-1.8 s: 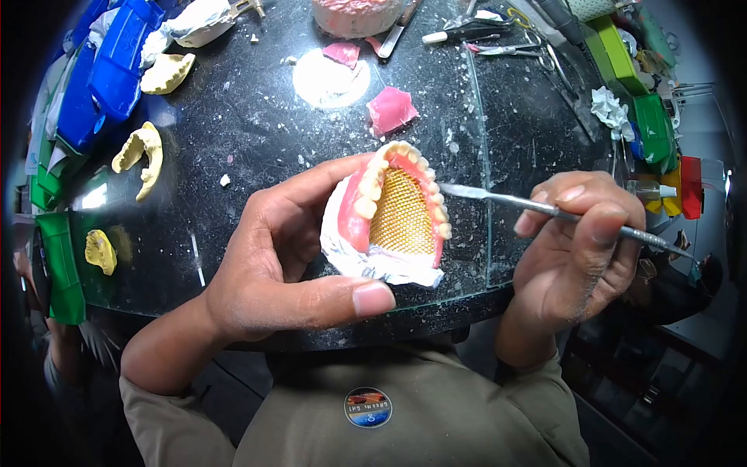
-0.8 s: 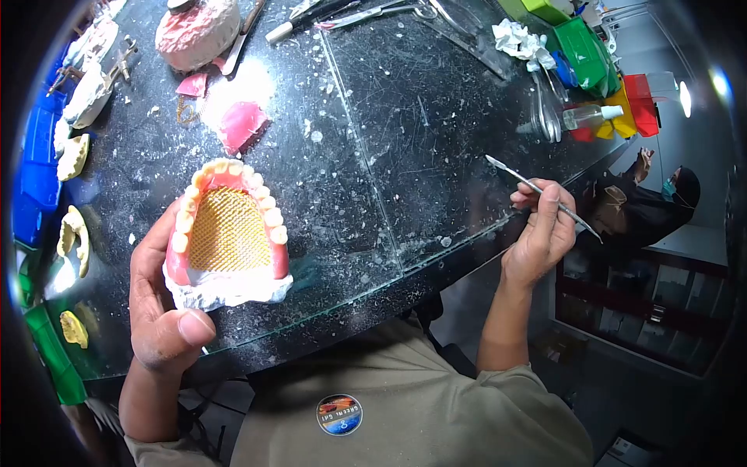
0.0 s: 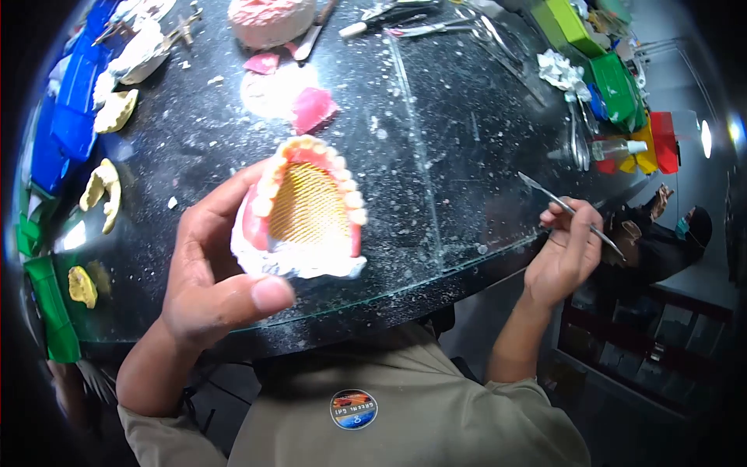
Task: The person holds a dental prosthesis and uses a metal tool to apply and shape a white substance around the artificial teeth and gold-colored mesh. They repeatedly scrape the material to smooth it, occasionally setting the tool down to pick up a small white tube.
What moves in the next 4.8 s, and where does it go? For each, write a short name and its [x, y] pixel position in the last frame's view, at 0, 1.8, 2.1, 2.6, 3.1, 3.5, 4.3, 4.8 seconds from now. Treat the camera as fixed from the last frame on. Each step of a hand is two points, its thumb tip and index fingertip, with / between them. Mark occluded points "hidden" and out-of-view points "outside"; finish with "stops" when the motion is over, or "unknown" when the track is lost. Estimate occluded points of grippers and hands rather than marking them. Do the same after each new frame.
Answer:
denture with gold mesh on white plaster cast: [302, 211] hidden [293, 211] [279, 200] [233, 164] [302, 199] [257, 190] [268, 187]
double-ended metal wax tool: [572, 211] [449, 179] [448, 178] [497, 203] [522, 244] [548, 273] [540, 283] [545, 275]
right hand: [589, 214]/[571, 201] [459, 179]/[431, 156] [459, 176]/[432, 153] [574, 230]/[514, 176] [600, 280]/[533, 239] [589, 311]/[557, 263] [586, 325]/[552, 271] [590, 317]/[556, 263]

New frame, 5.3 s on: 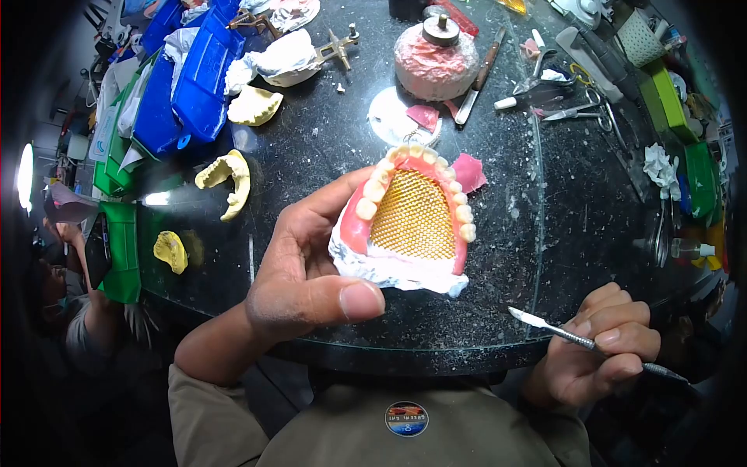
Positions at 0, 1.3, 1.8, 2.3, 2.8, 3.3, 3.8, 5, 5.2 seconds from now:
denture with gold mesh on white plaster cast: [405, 219] hidden [414, 216] [417, 216] [419, 216] [410, 255] [395, 264] [392, 269] [391, 269]
double-ended metal wax tool: [600, 347] [605, 342] [605, 342] [607, 341] [617, 334] [599, 275] [585, 277] stops
right hand: [632, 381]/[602, 346] [634, 381]/[613, 334] [636, 374]/[607, 337] [638, 375]/[609, 335] [646, 381]/[626, 327] [609, 346]/[593, 284] [598, 336]/[580, 275] unknown

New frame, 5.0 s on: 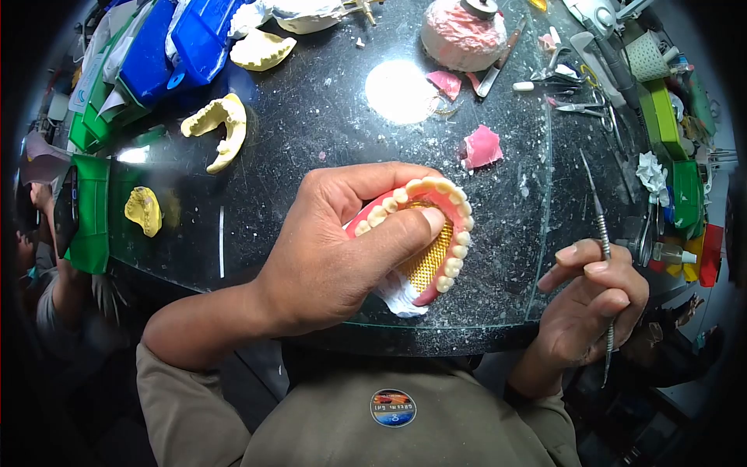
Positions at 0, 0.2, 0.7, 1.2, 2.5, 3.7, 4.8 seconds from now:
denture with gold mesh on white plaster cast: [414, 243] [413, 242] [410, 231] [410, 234] [433, 201] [445, 186] [449, 184]
left hand: [438, 219]/[458, 210] [435, 216]/[456, 208] [437, 209]/[454, 197] [434, 211]/[452, 218] [364, 157]/[440, 161] [367, 163]/[431, 151] [384, 160]/[454, 154]

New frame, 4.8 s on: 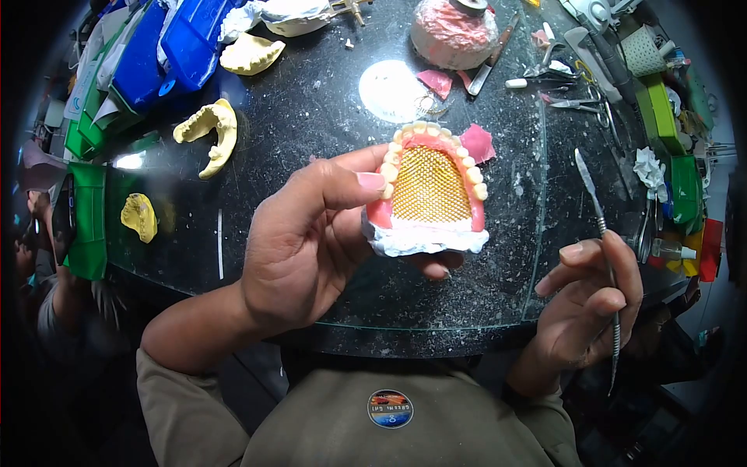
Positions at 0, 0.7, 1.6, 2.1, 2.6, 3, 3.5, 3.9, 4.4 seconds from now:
denture with gold mesh on white plaster cast: [427, 190] [440, 189] [428, 205] [422, 207] [419, 205] [430, 191] [454, 184] [472, 199] [413, 189]
double-ended metal wax tool: [610, 266] [610, 266] [613, 267] [613, 266] [614, 266] [617, 262] [688, 295] [643, 305] [623, 308]
left hand: [356, 168]/[434, 158] [404, 221]/[437, 144] [359, 191]/[444, 167] [352, 183]/[441, 167] [354, 182]/[435, 171] [364, 166]/[436, 148] [400, 214]/[439, 142] [483, 274]/[445, 147] [427, 285]/[389, 169]
right hand: [622, 314]/[608, 230] [618, 315]/[607, 226] [623, 319]/[608, 230] [624, 314]/[609, 230] [624, 314]/[609, 230] [623, 307]/[616, 224] [693, 301]/[697, 267] [647, 301]/[643, 289] [625, 301]/[622, 294]

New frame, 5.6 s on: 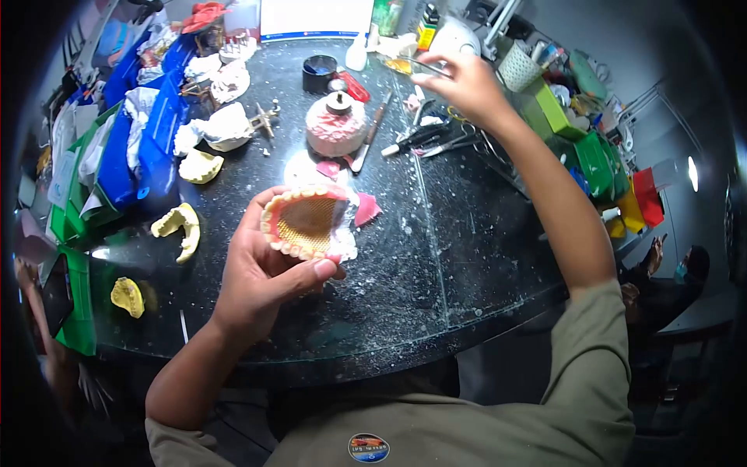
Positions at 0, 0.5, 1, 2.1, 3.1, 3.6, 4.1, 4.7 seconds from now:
denture with gold mesh on white plaster cast: [309, 224] [296, 209] [306, 223] [298, 217] [306, 219] [339, 246] [332, 245] [353, 254]
double-ended metal wax tool: [434, 69] [509, 177] [552, 274] [559, 266] [573, 266] [580, 266] [551, 281] [546, 281]
small white squeeze tube with nozzle: [357, 53] [453, 145] [536, 261] [542, 253] [365, 65] hidden hidden hidden
left hand: [331, 264]/[299, 195] [313, 245]/[297, 193] [317, 260]/[303, 218] [307, 252]/[296, 222] [320, 257]/[310, 194] [339, 260]/[313, 219] [356, 291]/[302, 214] [376, 305]/[316, 204]
right hand: [419, 84]/[428, 68] [467, 77]/[466, 73] [544, 276]/[542, 253] [552, 265]/[551, 248] [368, 52]/[365, 52] [606, 260]/[579, 255] [542, 277]/[543, 269] [538, 278]/[540, 269]

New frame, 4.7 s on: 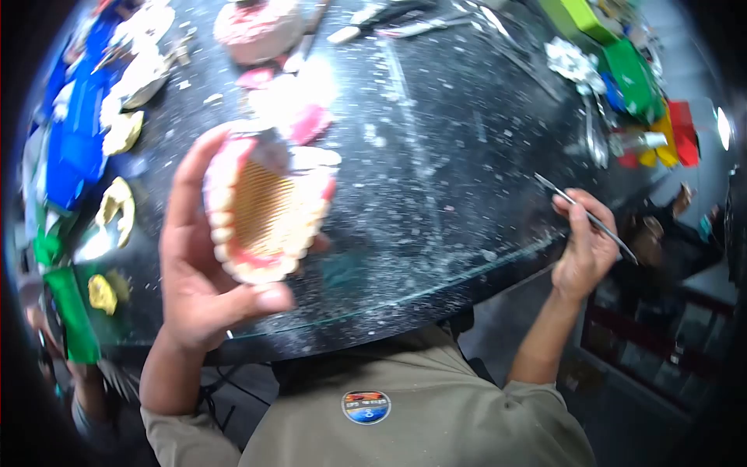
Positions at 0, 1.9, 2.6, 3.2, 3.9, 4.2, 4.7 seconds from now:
denture with gold mesh on white plaster cast: [266, 203] [255, 217] [251, 214] [253, 219] [255, 221] [246, 218] [250, 224]
double-ended metal wax tool: [588, 216] hidden [394, 218] [402, 196] [599, 230] [595, 229] [588, 221]
left hand: [293, 305]/[221, 130] [296, 306]/[217, 136] [298, 301]/[213, 135] [299, 306]/[214, 138] [305, 313]/[202, 141] [302, 309]/[191, 146] [306, 317]/[193, 143]

